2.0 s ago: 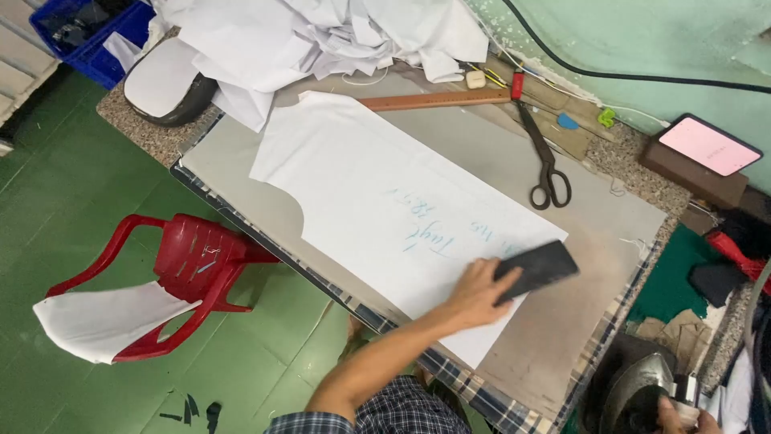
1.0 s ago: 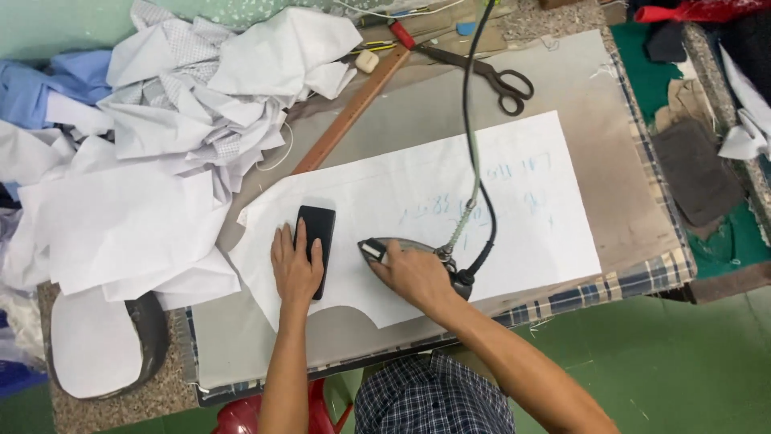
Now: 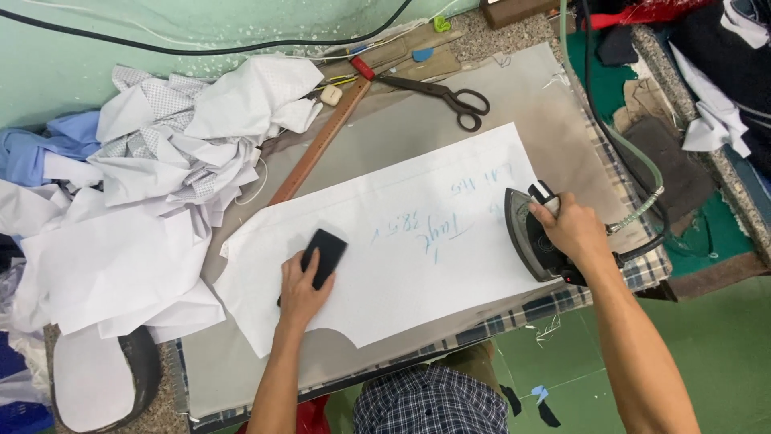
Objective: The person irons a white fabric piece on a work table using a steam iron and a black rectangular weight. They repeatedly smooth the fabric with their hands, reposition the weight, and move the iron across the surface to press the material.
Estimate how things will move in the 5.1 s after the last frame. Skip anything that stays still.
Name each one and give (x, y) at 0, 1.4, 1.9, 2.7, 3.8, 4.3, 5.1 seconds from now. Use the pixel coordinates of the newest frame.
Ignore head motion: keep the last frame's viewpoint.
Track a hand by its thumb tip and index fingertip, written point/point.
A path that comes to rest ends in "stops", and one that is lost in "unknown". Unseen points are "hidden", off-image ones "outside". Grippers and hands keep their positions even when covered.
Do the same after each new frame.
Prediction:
steam iron: (542, 236) (396, 294) (280, 312) (273, 307) (222, 345) (221, 352) (410, 261)
black rectangular weight: (316, 265) (400, 192) stops
left hand: (333, 274)/(319, 248) (263, 350)/(236, 343) (255, 353)/(227, 353) (212, 321)/(204, 303) (171, 334)/(147, 322) (162, 341)/(150, 325) (288, 282)/(261, 271)
right hand: (532, 206)/(560, 201) (378, 296)/(383, 269) (252, 314)/(273, 289) (249, 311)/(270, 294) (199, 332)/(228, 324) (195, 344)/(226, 335) (388, 260)/(408, 249)

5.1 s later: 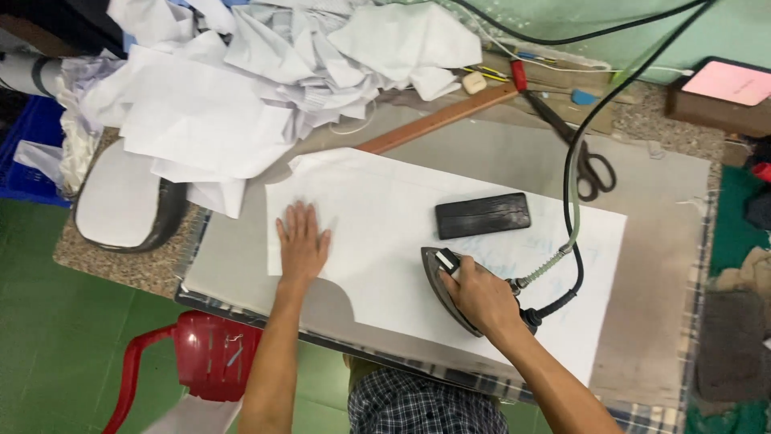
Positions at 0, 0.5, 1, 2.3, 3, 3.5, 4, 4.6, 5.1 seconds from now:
steam iron: (461, 289) (535, 305) (489, 308) (460, 341) (584, 379) (562, 368) (354, 264) (262, 207) (354, 236)
black rectangular weight: (482, 216) (486, 215) (280, 246) (373, 305) (441, 325) (393, 300) (240, 239) (235, 245) (307, 225)
left hand: (333, 229)/(317, 204) (490, 237)/(495, 202) (299, 255)/(278, 234) (383, 324)/(383, 287) (439, 354)/(460, 312) (395, 323)/(407, 283) (256, 242)/(234, 226) (250, 244)/(226, 234) (320, 239)/(307, 215)
right hand: (443, 275)/(465, 275) (522, 294)/(541, 284) (476, 300)/(489, 281) (439, 366)/(449, 337) (559, 401)/(565, 375) (539, 383)/(548, 359) (330, 268)/(351, 253) (242, 196)/(263, 190) (335, 216)/(359, 222)

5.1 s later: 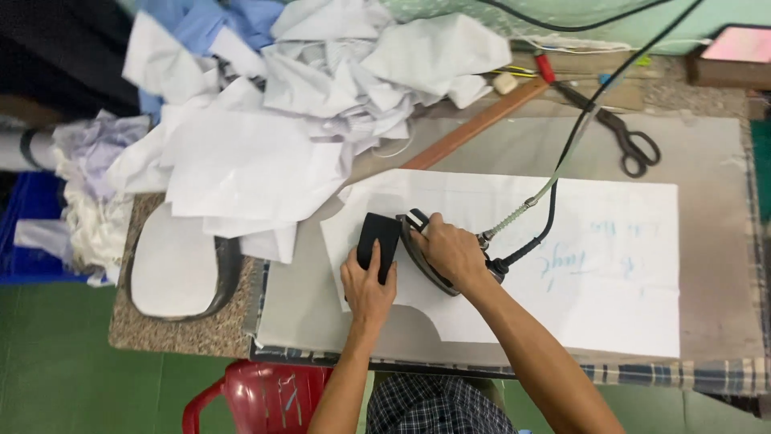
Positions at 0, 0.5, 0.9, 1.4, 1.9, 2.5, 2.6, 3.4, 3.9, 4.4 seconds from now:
steam iron: (436, 253) (613, 263) (675, 278) (691, 278) (695, 258) (695, 296) (695, 310) (701, 333) (690, 337) (593, 339)
black rectangular weight: (376, 251) (431, 216) (435, 215) (569, 193) (605, 151) (606, 217) (606, 217) (604, 219) (517, 242) (384, 295)
left hand: (393, 263)/(378, 241) (445, 228)/(436, 204) (448, 231)/(438, 206) (573, 214)/(583, 190) (611, 168)/(616, 146) (610, 237)/(622, 213) (612, 236)/(623, 213) (612, 236)/(621, 214) (526, 264)/(533, 237) (384, 317)/(398, 274)
right hand: (414, 236)/(436, 238) (609, 236)/(626, 251) (681, 247)/(694, 265) (690, 250)/(700, 266) (697, 234)/(705, 252) (704, 269)/(712, 288) (708, 282)/(717, 303) (717, 302)/(722, 323) (687, 316)/(703, 319) (573, 353)/(579, 331)

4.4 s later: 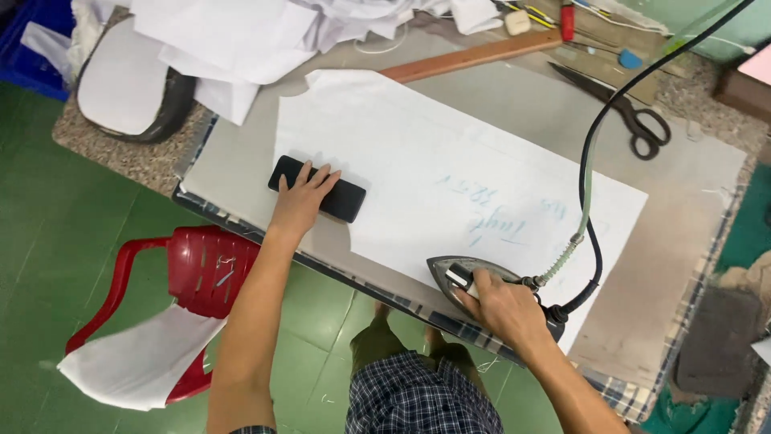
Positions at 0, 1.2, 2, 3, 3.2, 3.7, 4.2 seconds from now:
steam iron: (484, 293) (483, 311) (673, 349) (681, 307) (642, 265) (326, 166) (275, 129)
black rectangular weight: (317, 189) (389, 259) (539, 346) (426, 235) (358, 192) (188, 148) (173, 149)
left hand: (310, 211)/(338, 175) (378, 267)/(409, 232) (497, 339)/(531, 300) (428, 233)/(422, 200) (376, 194)/(359, 169) (245, 166)/(219, 151) (237, 170)/(203, 159)
right hand: (458, 296)/(477, 283) (456, 319)/(471, 298) (659, 326)/(676, 326) (683, 298)/(693, 301) (624, 261)/(643, 253) (308, 163)/(333, 149) (258, 119)/(285, 118)

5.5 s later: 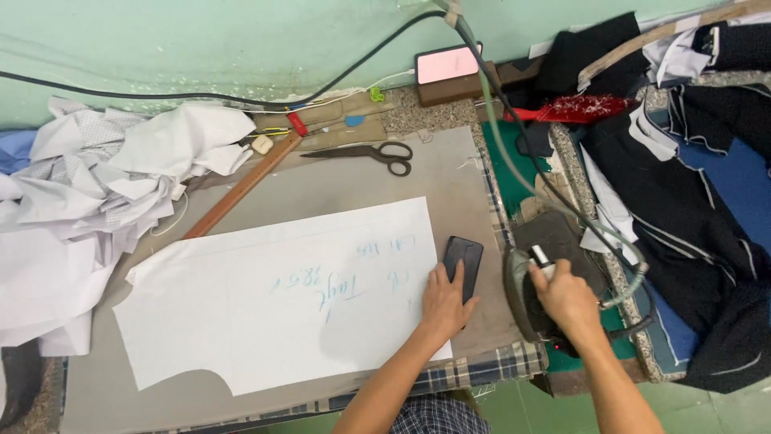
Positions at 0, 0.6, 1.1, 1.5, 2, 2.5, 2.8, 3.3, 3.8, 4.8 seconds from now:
steam iron: (540, 293) (560, 261) stops
black rectangular weight: (457, 274) (430, 262) stops
white fabric piece with blue writing: (289, 299) (289, 299) (289, 299) (294, 302) (295, 301) (295, 301) (295, 301) (297, 302) (307, 339) (319, 346)
left hand: (474, 297)/(457, 262) (303, 382)/(288, 370) (205, 396)/(185, 379) (196, 338)/(172, 325) (201, 332)/(178, 321) (200, 332)/(177, 321) (202, 332)/(178, 321) (202, 341)/(178, 329) (208, 404)/(176, 387) (213, 380)/(191, 360)
right hand: (531, 264)/(553, 277) (558, 304)/(578, 263) (425, 277)/(440, 251) (378, 315)/(390, 285) (380, 314)/(392, 286) (380, 314)/(392, 287) (379, 314)/(392, 287) (381, 320)/(392, 292) (396, 376)/(402, 341) (386, 344)/(390, 315)

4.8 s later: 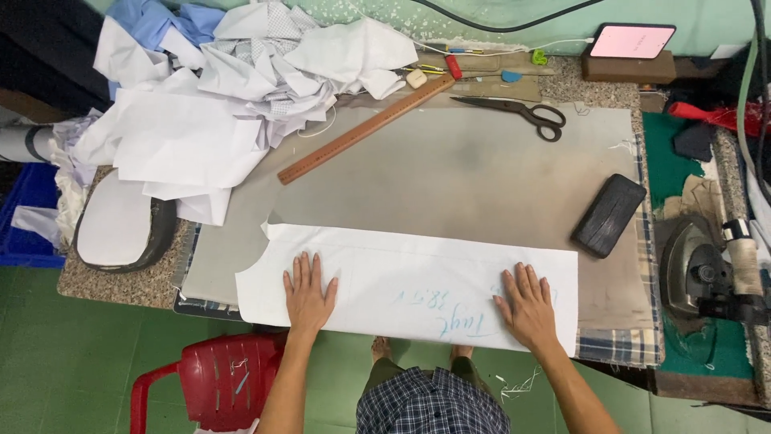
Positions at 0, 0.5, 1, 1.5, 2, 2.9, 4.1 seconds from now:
steam iron: (699, 272) (699, 272) (707, 269) (665, 227) (397, 264) (393, 260) (468, 241)
black rectangular weight: (608, 215) (608, 215) (623, 205) (544, 276) (528, 273) (497, 267) hidden
left hand: (333, 279)/(315, 257) (456, 254)/(433, 230) (616, 229)/(619, 199) (550, 294)/(535, 263) (262, 273)/(244, 259) (343, 264)/(319, 238) (293, 231)/(280, 227)
right hand: (499, 296)/(507, 271) (699, 289)/(765, 269) (731, 254)/(738, 256) (657, 224)/(664, 215) (381, 269)/(378, 244) (369, 255)/(390, 242) (510, 270)/(480, 228)

